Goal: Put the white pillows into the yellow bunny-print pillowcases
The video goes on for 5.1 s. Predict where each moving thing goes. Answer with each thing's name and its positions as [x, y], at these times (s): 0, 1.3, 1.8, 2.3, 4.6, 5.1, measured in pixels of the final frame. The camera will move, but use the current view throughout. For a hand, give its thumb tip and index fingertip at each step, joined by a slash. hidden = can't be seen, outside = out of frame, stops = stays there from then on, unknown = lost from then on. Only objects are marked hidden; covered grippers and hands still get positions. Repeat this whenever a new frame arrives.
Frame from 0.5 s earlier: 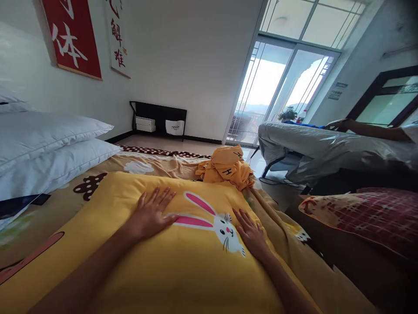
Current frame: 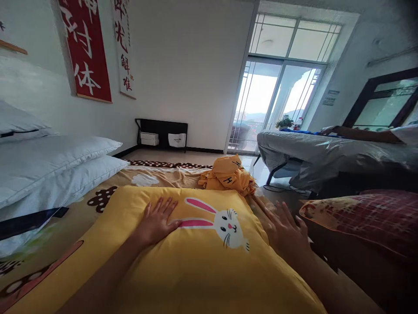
left hand: [181, 219]/[177, 201] [99, 242]/[100, 222] unknown
right hand: [267, 223]/[260, 207] [273, 273]/[264, 249] [228, 249]/[231, 218] [154, 255]/[158, 226] [257, 268]/[260, 251] [261, 252]/[263, 241]

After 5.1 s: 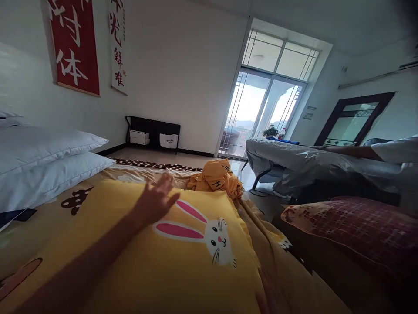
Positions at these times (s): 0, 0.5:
pillow in yellow bunny-print pillowcase: [163, 249] [149, 248]
left hand: [176, 200]/[174, 187] [182, 219]/[180, 202]
right hand: [246, 258]/[248, 247] [193, 199]/[187, 189]

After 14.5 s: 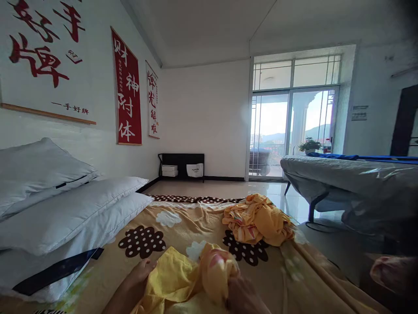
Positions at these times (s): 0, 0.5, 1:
empty yellow pillowcase: [189, 283] [196, 282] [172, 275]
left hand: [161, 259]/[158, 266] [178, 242]/[174, 245] [143, 215]/[140, 217]
right hand: [231, 303]/[222, 289] [232, 250]/[230, 249] [202, 251]/[204, 254]

